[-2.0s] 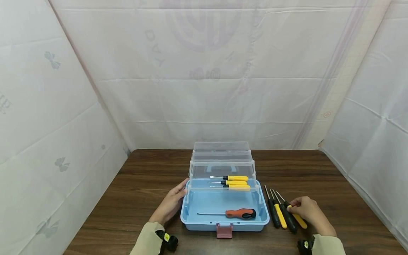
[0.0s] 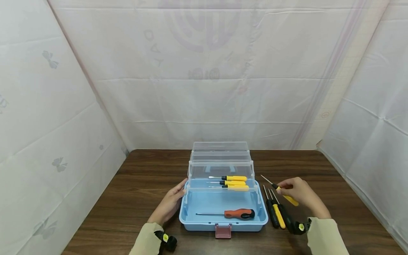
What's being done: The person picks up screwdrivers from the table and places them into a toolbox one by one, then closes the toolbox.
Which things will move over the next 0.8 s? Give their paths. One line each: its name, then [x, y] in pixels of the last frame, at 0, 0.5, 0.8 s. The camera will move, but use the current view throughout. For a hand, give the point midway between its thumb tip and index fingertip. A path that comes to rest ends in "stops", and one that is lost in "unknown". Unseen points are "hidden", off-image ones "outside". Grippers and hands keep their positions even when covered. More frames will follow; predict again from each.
yellow-handled screwdriver: [281, 191] [273, 184] [267, 179]
right hand: [274, 191] [267, 184] [261, 180]

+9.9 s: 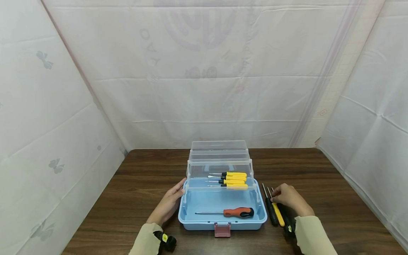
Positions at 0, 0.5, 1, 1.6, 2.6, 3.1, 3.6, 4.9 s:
yellow-handled screwdriver: [276, 208] [276, 207] [276, 207] [275, 205] [276, 199] [278, 197] [277, 192] [269, 178]
right hand: [268, 200] [269, 202] [269, 204] [267, 202] [269, 194] [270, 195] [271, 191] [261, 177]

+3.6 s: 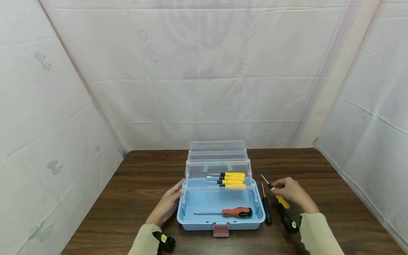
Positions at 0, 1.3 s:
yellow-handled screwdriver: [275, 192] [267, 178]
right hand: [269, 191] [259, 177]

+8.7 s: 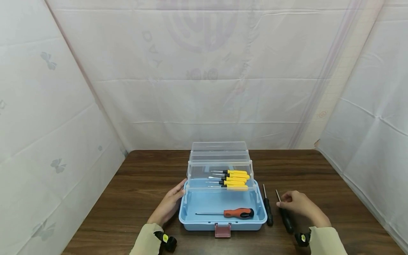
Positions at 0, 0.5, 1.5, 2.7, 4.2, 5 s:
black-handled screwdriver: [284, 212] [284, 211] [284, 211] [283, 198] [269, 167] [249, 154]
right hand: [276, 202] [277, 210] [278, 213] [280, 202] [266, 171] [247, 157]

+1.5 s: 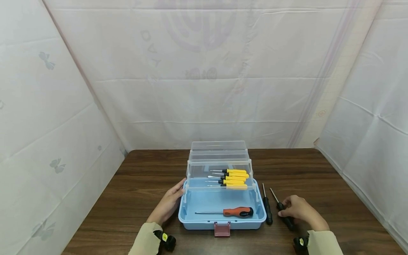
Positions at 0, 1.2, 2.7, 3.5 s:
black-handled screwdriver: [283, 210] [282, 197] [268, 166] [248, 153]
right hand: [277, 212] [279, 200] [265, 170] [246, 156]

